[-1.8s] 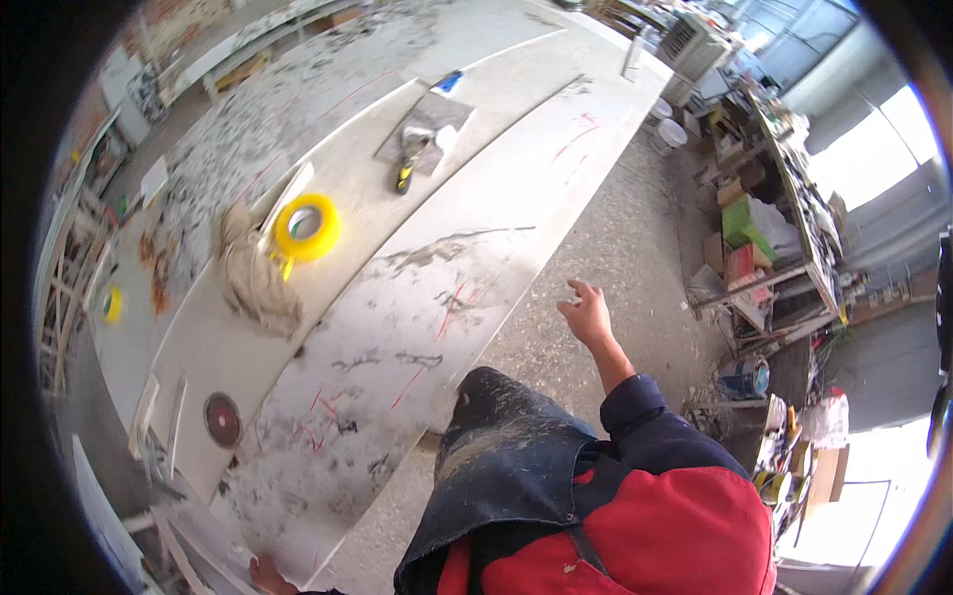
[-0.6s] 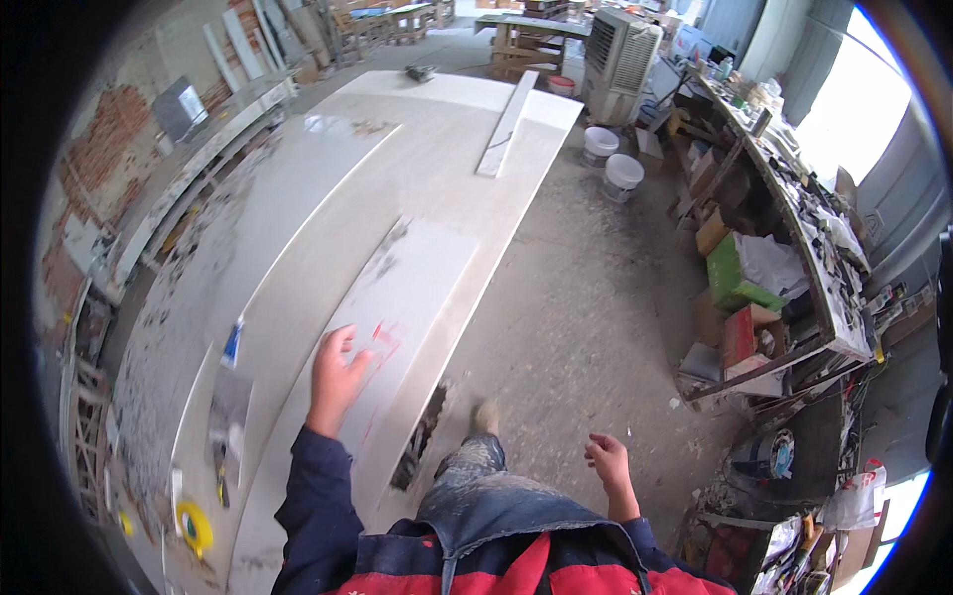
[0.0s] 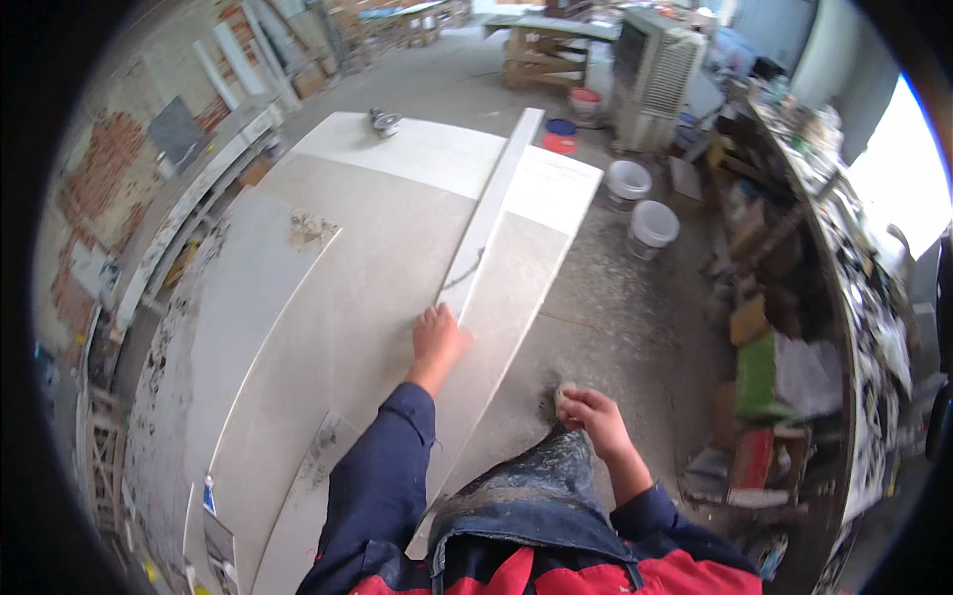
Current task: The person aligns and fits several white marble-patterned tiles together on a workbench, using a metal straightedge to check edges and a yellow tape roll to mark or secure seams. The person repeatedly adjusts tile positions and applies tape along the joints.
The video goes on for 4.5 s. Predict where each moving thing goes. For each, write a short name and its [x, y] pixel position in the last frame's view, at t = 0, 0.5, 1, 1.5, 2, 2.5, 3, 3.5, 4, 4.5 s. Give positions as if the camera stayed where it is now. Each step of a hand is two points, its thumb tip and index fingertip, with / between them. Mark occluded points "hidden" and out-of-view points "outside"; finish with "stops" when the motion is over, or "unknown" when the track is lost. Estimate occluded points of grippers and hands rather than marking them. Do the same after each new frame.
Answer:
long narrow white marble strip with a single dark vein: [490, 208] [522, 204] [506, 211] hidden hidden hidden hidden hidden outside [387, 588]
left hand: [468, 337]/[443, 309] [531, 326]/[499, 319] [574, 406]/[523, 401] outside unknown
right hand: [568, 401]/[563, 392] [530, 199]/[512, 216] [508, 242]/[500, 272] outside unknown

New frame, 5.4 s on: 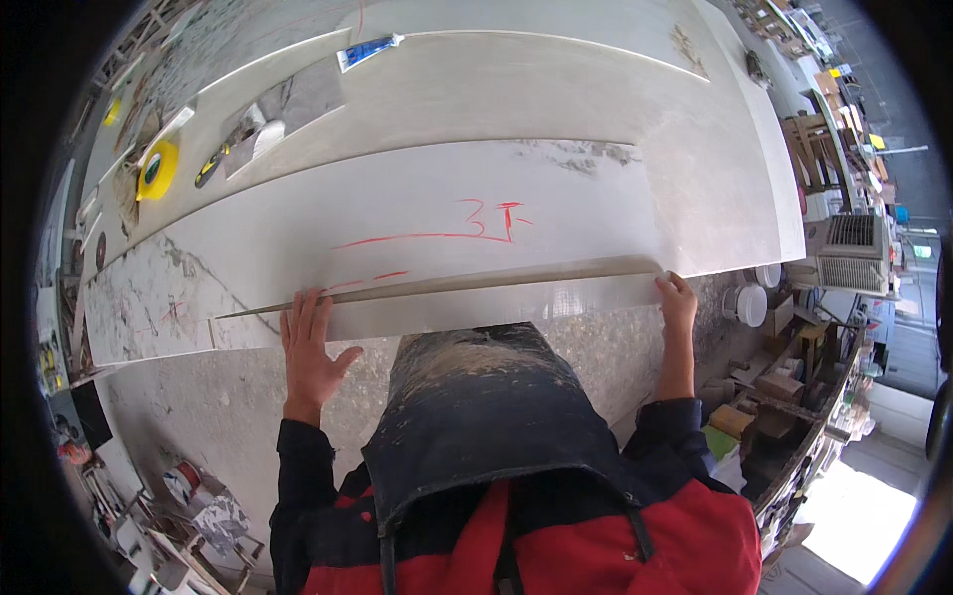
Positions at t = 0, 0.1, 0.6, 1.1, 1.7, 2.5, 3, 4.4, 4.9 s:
long narrow white marble strip with a single dark vein: [447, 309] [446, 308] [418, 301] [416, 291] [415, 290] [397, 322] [426, 317] [462, 295] [443, 297]
wide white marble tile marked 3 in red: [424, 211] [424, 211] [424, 211] [424, 211] [424, 211] [411, 209] [426, 219] [447, 213] [447, 213]
left hand: [354, 348]/[329, 297] [352, 342]/[330, 296] [360, 330]/[342, 295] [361, 326]/[343, 290] [361, 328]/[342, 290] [429, 321]/[419, 281] [458, 316]/[449, 273] [238, 328]/[230, 317] [245, 328]/[235, 313]
right hand: [658, 281]/[667, 275] [656, 279]/[666, 273] [659, 266]/[672, 255] [661, 253]/[668, 243] [661, 255]/[668, 246] [402, 185]/[405, 146] [432, 172]/[434, 143] [685, 262]/[688, 251] [687, 260]/[690, 247]

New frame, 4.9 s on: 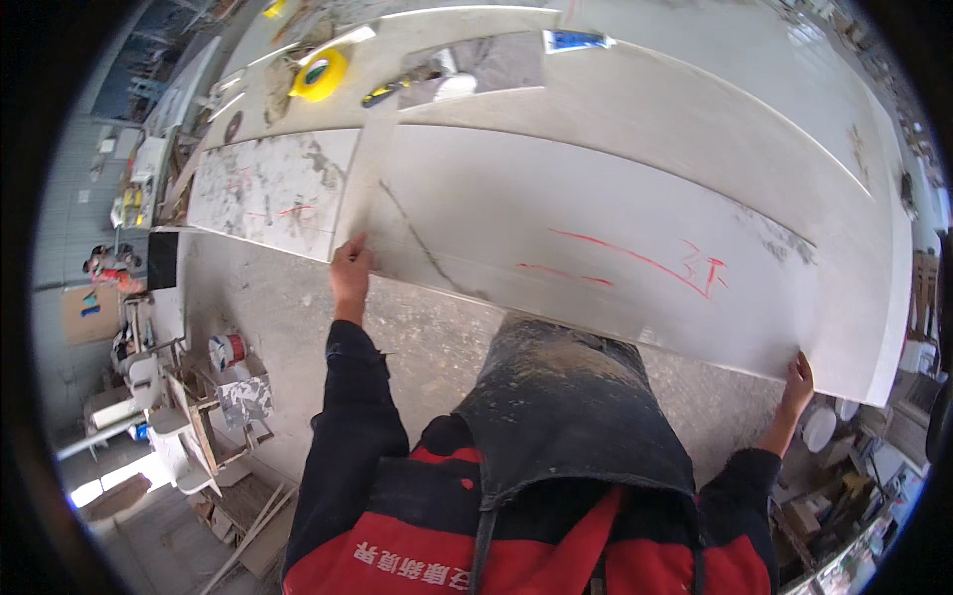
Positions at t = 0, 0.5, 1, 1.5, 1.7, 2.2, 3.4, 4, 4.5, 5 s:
long narrow white marble strip with a single dark vein: [573, 305] [587, 310] [582, 309] [583, 310] [582, 309] [614, 316] [611, 312] [607, 314] [590, 311] [586, 309]

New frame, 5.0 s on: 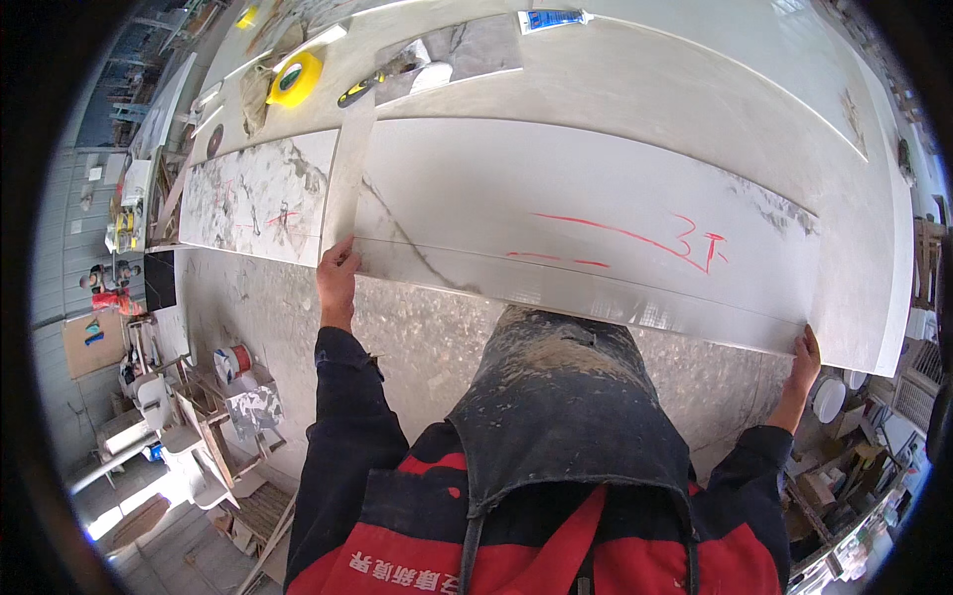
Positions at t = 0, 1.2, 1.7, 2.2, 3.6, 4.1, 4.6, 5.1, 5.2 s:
long narrow white marble strip with a single dark vein: [584, 293] [623, 297] [584, 295] [584, 295] [563, 286] [509, 287] stops
left hand: [357, 256]/[350, 236] [344, 253]/[340, 233] [351, 257]/[345, 236] [355, 257]/[349, 235] [364, 235]/[362, 220] [347, 303]/[335, 287] [261, 341]/[254, 332] [198, 280]/[196, 272] [192, 270]/[191, 264]
right hand: [798, 337]/[805, 324] [791, 338]/[799, 325] [797, 338]/[804, 326] [796, 338]/[805, 323] [799, 329]/[806, 318] [761, 247]/[764, 229] [376, 263]/[379, 239] [375, 253]/[389, 229] [386, 256]/[401, 234]

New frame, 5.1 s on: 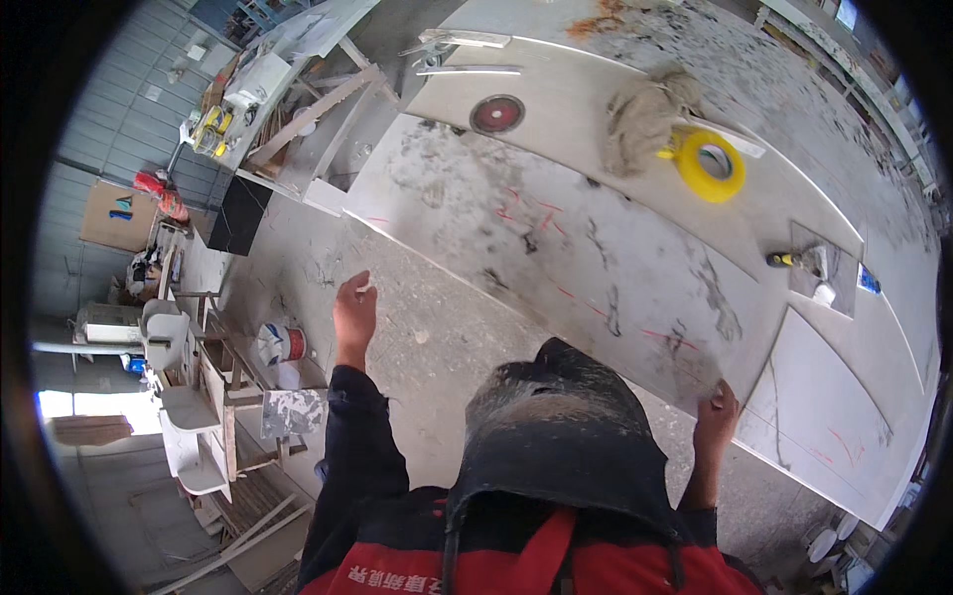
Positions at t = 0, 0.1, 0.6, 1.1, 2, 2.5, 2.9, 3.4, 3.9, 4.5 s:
long narrow marble strip with gray mottling: [529, 297] [517, 289] [531, 306] [545, 311] [540, 309] [542, 310] [542, 312] [524, 302] [520, 301] [529, 306]
left hand: [373, 285]/[367, 269] [356, 260]/[352, 246] [355, 200]/[356, 191] [354, 196]/[357, 182] [355, 195]/[358, 182] [356, 196]/[358, 183] [356, 195]/[358, 184] stops
right hand: [704, 400]/[722, 382] [708, 404]/[725, 389] [722, 409]/[734, 404] [714, 409]/[728, 402] [716, 405]/[731, 395] [715, 406]/[729, 397] [717, 408]/[730, 399] stops

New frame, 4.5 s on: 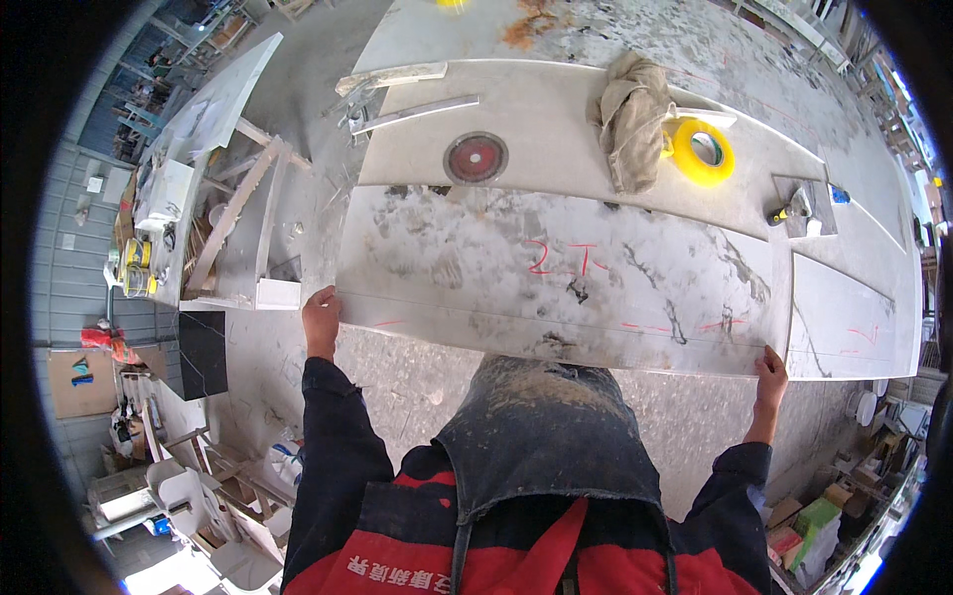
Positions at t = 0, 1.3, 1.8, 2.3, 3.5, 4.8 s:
short slim gray straightedge bar: [417, 112] [417, 112] [436, 95] [676, 346] [758, 445] [774, 343]
left hand: [335, 301]/[331, 288] [365, 190]/[362, 167] [410, 102]/[411, 95] [656, 351]/[676, 335] [665, 430]/[675, 393] [756, 311]/[769, 312]
right hand: [758, 361]/[765, 346] [754, 413]/[761, 406] [628, 465]/[634, 454] [650, 413]/[685, 373] [736, 474]/[725, 457] [743, 393]/[759, 368]

